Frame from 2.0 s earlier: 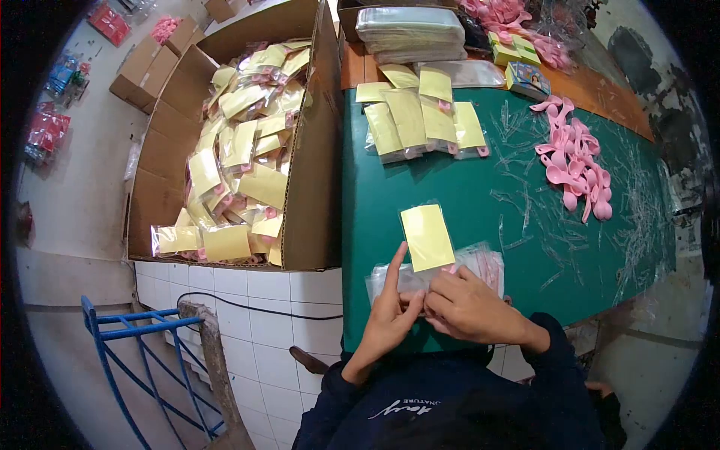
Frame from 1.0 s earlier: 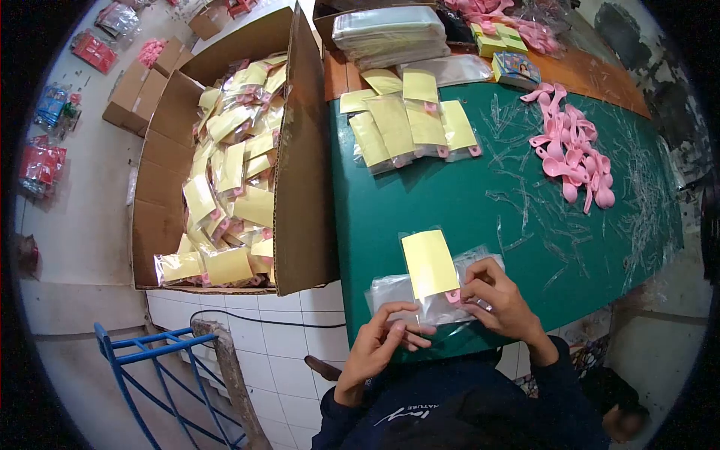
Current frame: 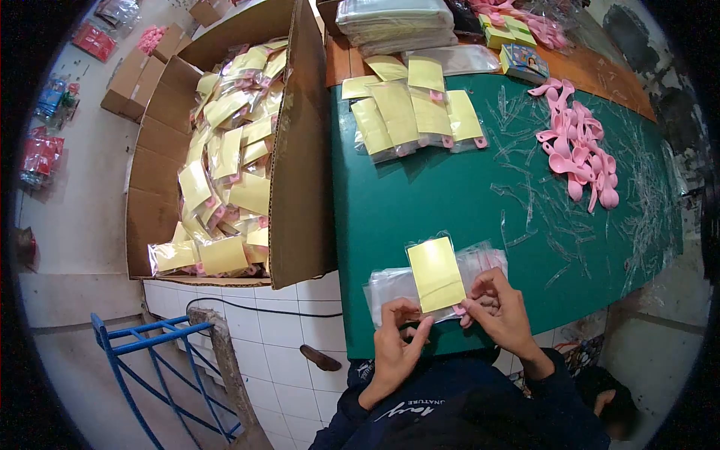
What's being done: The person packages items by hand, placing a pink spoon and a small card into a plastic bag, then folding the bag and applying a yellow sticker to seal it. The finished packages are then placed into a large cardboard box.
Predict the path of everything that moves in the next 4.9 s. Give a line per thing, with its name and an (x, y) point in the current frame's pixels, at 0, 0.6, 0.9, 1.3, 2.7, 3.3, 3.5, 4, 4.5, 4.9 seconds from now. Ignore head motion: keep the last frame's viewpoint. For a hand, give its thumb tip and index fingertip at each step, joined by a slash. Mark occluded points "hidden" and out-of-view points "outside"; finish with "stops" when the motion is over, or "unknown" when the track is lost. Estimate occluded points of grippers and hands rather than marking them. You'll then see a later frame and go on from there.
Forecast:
bagged yellow card and spoon: (435, 276) (426, 183) (401, 114) (400, 114) hidden hidden hidden hidden hidden hidden
bunch of yellow packages: (401, 117) (401, 117) (388, 116) (396, 117) (224, 189) (229, 193) stops
small bunch of yellow packages: (401, 74) (401, 74) (401, 74) (401, 74) (417, 128) (377, 57) (186, 65) hidden hidden hidden
pile of pink spoons: (576, 144) (576, 144) (576, 144) (576, 144) (576, 144) (576, 144) (576, 144) (577, 145) (555, 161) (564, 150)
left hand: (429, 318)/(417, 305) (422, 243)/(396, 187) (374, 126)/(347, 122) (394, 107)/(387, 106) (183, 229)/(169, 197) (269, 302)/(225, 266) (278, 311)/(265, 298) (282, 359)/(284, 351) (356, 336)/(367, 328) (337, 333)/(338, 325)
right hand: (468, 299)/(469, 292) (473, 209)/(474, 170) (418, 111)/(441, 73) (397, 122)/(411, 88) (420, 137)/(373, 87) (382, 58)/(365, 30) (158, 89)/(186, 61) (567, 104)/(568, 102) (561, 149)/(559, 140) (621, 110)/(615, 101)

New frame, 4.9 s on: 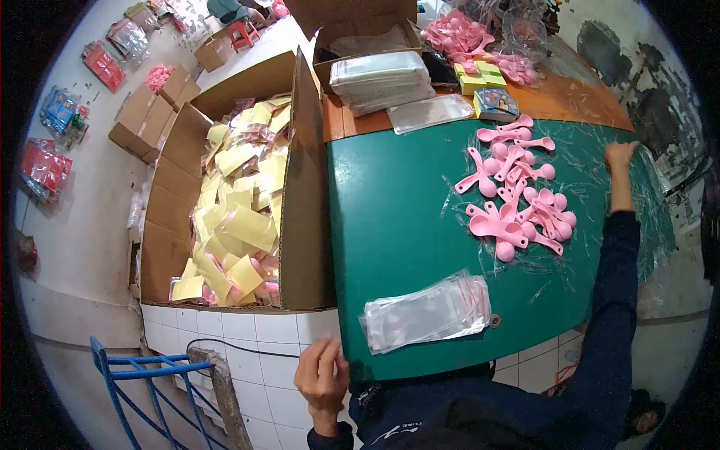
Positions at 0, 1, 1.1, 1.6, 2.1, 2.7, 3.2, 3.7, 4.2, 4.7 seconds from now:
pink spoon: (495, 228) (474, 235) (470, 263) (462, 242) (464, 227) (451, 245) (410, 258) stops
clear plastic bag: (428, 309) (437, 302) (437, 302) (436, 291) (437, 287) (444, 255) (413, 241) (415, 244) (425, 247) (421, 244)
yellow-backed picture card: hidden hidden hidden hidden hidden (495, 100) (495, 100) (494, 98) (483, 179) (479, 169)
left hand: (336, 351)/(337, 342) (436, 280)/(434, 274) (436, 277)/(439, 267) (422, 262)/(425, 249) (428, 266)/(428, 252) (428, 246)/(443, 244) (388, 235)/(410, 234) (402, 229)/(419, 230) (413, 232)/(427, 236) (409, 232)/(424, 234)
right hand: (585, 129)/(578, 122) (491, 233)/(488, 223) (486, 251)/(483, 245) (492, 223)/(483, 214) (501, 212)/(497, 200) (475, 223)/(474, 203) (505, 94)/(514, 96) (510, 96)/(510, 92) (507, 178)/(508, 163) (502, 168)/(505, 154)

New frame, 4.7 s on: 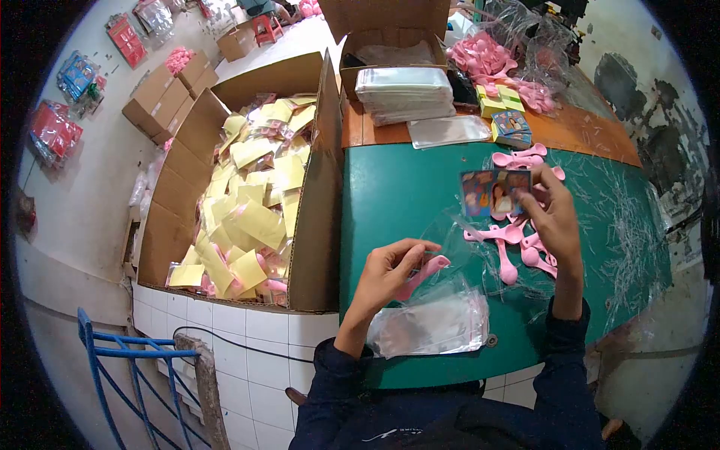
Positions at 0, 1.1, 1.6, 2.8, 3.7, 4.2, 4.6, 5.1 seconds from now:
pink spoon: (423, 276) (441, 257) (442, 221) (423, 258) (441, 252) (441, 258) (434, 259) (404, 193)
clear plastic bag: (433, 259) (441, 247) (444, 217) (412, 237) (424, 235) (421, 237) (417, 237) (380, 185)
yellow-backed picture card: (495, 192) (448, 240) (438, 210) (411, 229) (421, 230) (419, 233) (417, 233) (377, 182)
pink spoon: hidden hidden hidden (499, 230) (499, 230) (499, 230) (499, 230) (499, 215)
left hand: (423, 246)/(437, 249) (417, 256)/(413, 226) (401, 243)/(390, 222) (404, 268)/(415, 248) (420, 271)/(414, 261) (416, 265)/(406, 256) (410, 262)/(405, 239) (445, 294)/(441, 280)
right hand: (517, 194)/(522, 180) (478, 243)/(486, 236) (458, 232)/(461, 221) (542, 200)/(536, 196) (450, 258)/(452, 253) (448, 246)/(451, 246) (465, 241)/(462, 233) (503, 225)/(498, 215)

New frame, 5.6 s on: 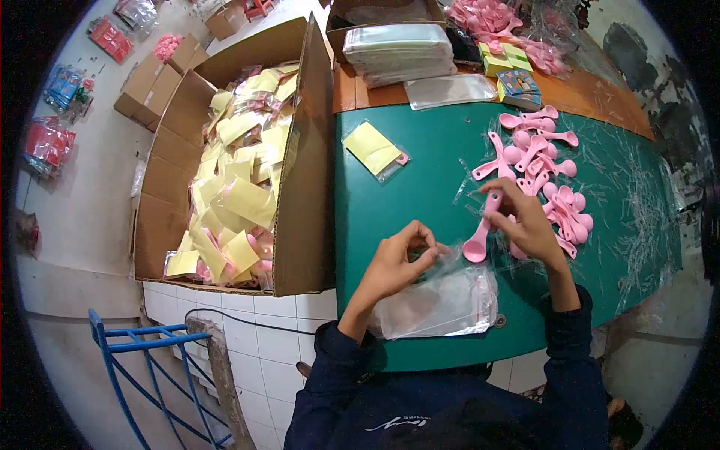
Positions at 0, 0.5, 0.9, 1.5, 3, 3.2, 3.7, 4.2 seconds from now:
pink spoon: (483, 228) (468, 223) (458, 244) (421, 257) (439, 293) (435, 265) (436, 204) hidden
clear plastic bag: (439, 273) (438, 260) (450, 255) (431, 251) (455, 271) (461, 247) (453, 200) (426, 194)
yellow-backed picture card: hidden hidden (515, 82) (517, 83) (466, 260) (456, 241) (444, 191) (423, 185)
left hand: (437, 251)/(430, 244) (435, 244)/(431, 222) (444, 233)/(451, 218) (415, 225)/(442, 221) (447, 266)/(444, 212) (419, 260)/(416, 210) (411, 228)/(386, 188) (414, 242)/(403, 206)
right hand: (488, 211)/(485, 194) (494, 200)/(492, 185) (476, 221)/(489, 197) (519, 62)/(526, 60) (477, 268)/(476, 254) (486, 237)/(493, 228) (478, 205)/(479, 196) (430, 251)/(427, 236)

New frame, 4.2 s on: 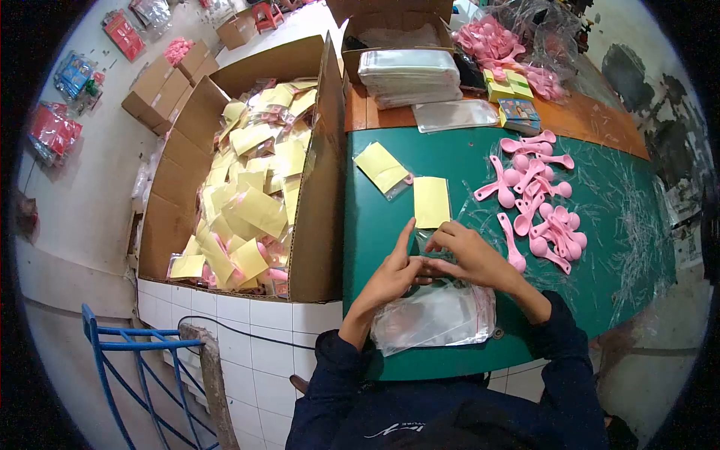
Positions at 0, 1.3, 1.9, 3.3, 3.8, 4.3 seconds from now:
clear plastic bag: (432, 211) (420, 220) (419, 223) (425, 217) stops
yellow-backed picture card: (431, 202) (418, 214) stops
left hand: (420, 256)/(410, 223) (409, 244)/(408, 226) (416, 255)/(434, 245) (445, 268)/(444, 249) (425, 247)/(413, 243) (419, 240)/(409, 240)
right hand: (435, 264)/(432, 250) (434, 268)/(436, 261) (545, 177)/(545, 168) (448, 251)/(450, 239) (449, 232)/(450, 232) (450, 227)/(452, 223)

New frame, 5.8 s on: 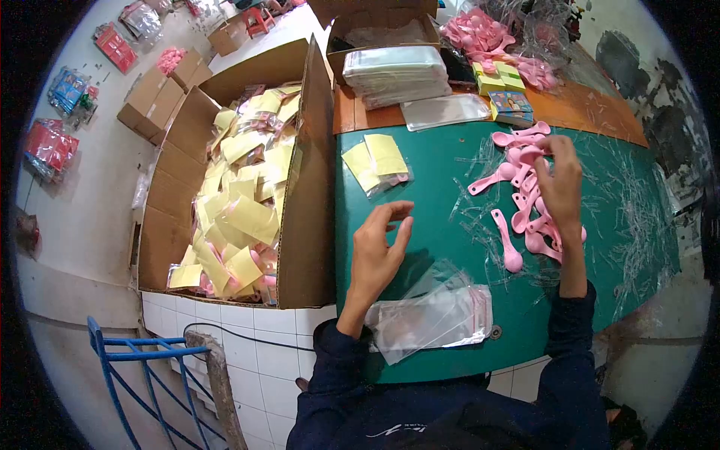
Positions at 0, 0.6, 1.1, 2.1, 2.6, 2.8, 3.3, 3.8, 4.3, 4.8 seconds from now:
pink spoon: hidden (486, 233) (466, 237) (443, 254) (410, 287) (411, 288) (418, 290) (418, 276) (424, 260) (435, 258)
clear plastic bag: (425, 301) (433, 299) (424, 270) (436, 278) (409, 264) (412, 263) (422, 264) (425, 260) (431, 248) (446, 258)
yellow-backed picture card: hidden hidden hidden hidden (511, 104) (511, 104) (513, 102) (471, 214) (486, 221) (453, 253)
left hand: (414, 222)/(408, 207) (436, 270)/(431, 262) (428, 258)/(423, 244) (425, 256)/(440, 251) (390, 240)/(410, 235) (394, 240)/(414, 237) (404, 243)/(425, 247) (414, 231)/(433, 231) (426, 224)/(440, 220) (444, 247)/(424, 194)
right hand: (538, 149)/(546, 143) (499, 234)/(488, 219) (477, 233)/(477, 229) (453, 227)/(458, 204) (398, 149)/(403, 156) (447, 97)/(443, 112) (533, 100)/(540, 93) (502, 207)/(497, 186) (518, 213)/(516, 199) (464, 251)/(459, 242)

